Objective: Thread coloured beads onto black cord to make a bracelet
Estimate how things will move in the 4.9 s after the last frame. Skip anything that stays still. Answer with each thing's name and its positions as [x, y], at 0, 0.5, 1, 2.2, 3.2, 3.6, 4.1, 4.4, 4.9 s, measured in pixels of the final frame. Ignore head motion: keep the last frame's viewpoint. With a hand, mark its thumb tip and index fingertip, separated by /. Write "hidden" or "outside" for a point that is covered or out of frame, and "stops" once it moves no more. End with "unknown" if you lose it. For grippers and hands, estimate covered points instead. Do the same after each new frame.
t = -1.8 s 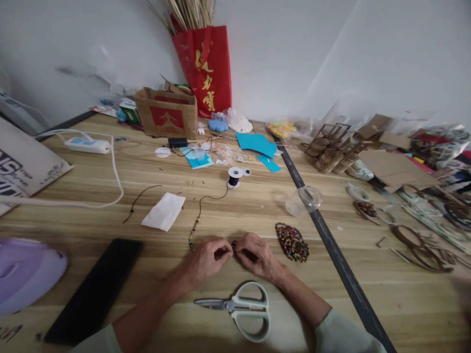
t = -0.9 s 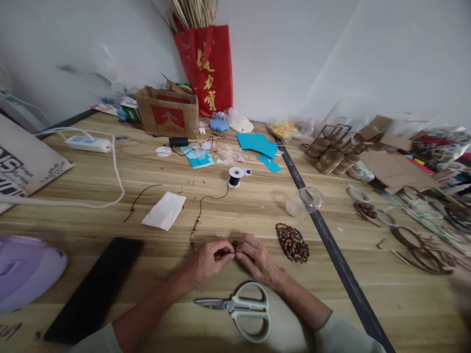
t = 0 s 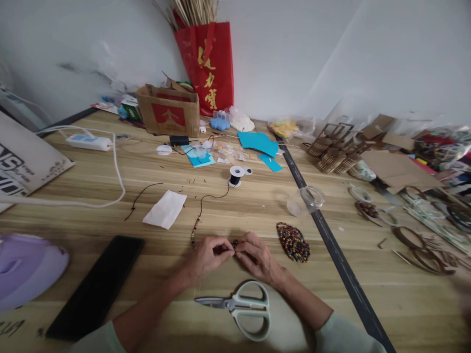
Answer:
right hand: [238, 255]/[234, 257] [242, 250]/[232, 247] [240, 251]/[235, 250] [239, 253]/[236, 254] stops

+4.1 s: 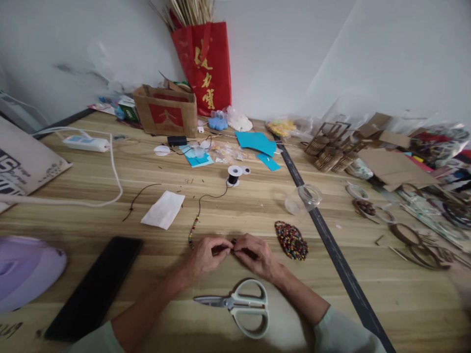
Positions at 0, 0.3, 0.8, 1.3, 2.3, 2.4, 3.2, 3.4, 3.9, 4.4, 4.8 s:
left hand: [227, 249]/[234, 250] [228, 250]/[233, 251] [228, 252]/[232, 254] [228, 252]/[232, 254] [218, 233]/[227, 236] [212, 232]/[223, 233] [232, 254]/[235, 254] [231, 253]/[234, 255] [224, 238]/[222, 241] [221, 234]/[218, 237] [218, 236]/[217, 238]
right hand: [237, 253]/[234, 254] [237, 253]/[234, 254] [236, 254]/[234, 255] [236, 254]/[235, 255] [240, 255]/[236, 257] [240, 255]/[236, 257] [239, 256]/[235, 257] [239, 256]/[235, 257] [246, 243]/[242, 245] [246, 244]/[243, 246] [248, 238]/[246, 242]

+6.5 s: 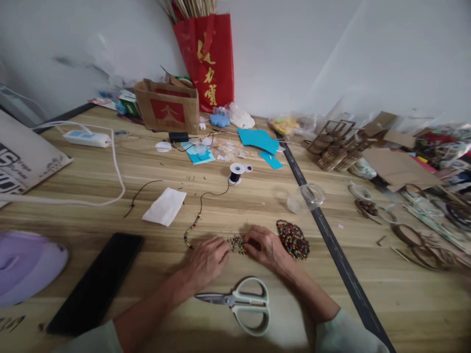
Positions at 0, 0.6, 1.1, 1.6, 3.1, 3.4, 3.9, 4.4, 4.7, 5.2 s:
left hand: [225, 251]/[227, 257] [222, 237]/[219, 242] [225, 243]/[224, 245] [227, 248]/[229, 252] [227, 243]/[225, 246] [228, 243]/[225, 247] [229, 244]/[225, 247] [228, 244]/[225, 248] [228, 245]/[226, 248] [228, 248]/[228, 251]
right hand: [247, 243]/[245, 245] [248, 243]/[246, 245] [243, 248]/[243, 250] [241, 250]/[240, 251] [233, 256]/[228, 253] [235, 254]/[230, 249] [240, 254]/[238, 255] stops

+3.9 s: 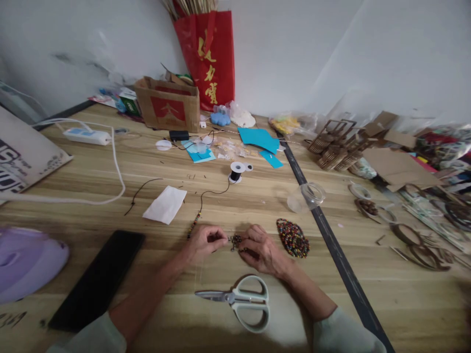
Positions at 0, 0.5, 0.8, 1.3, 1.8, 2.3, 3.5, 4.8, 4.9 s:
left hand: [229, 242]/[225, 245] [228, 243]/[226, 246] [229, 243]/[226, 246] [228, 247]/[229, 249] [228, 249]/[229, 252] stops

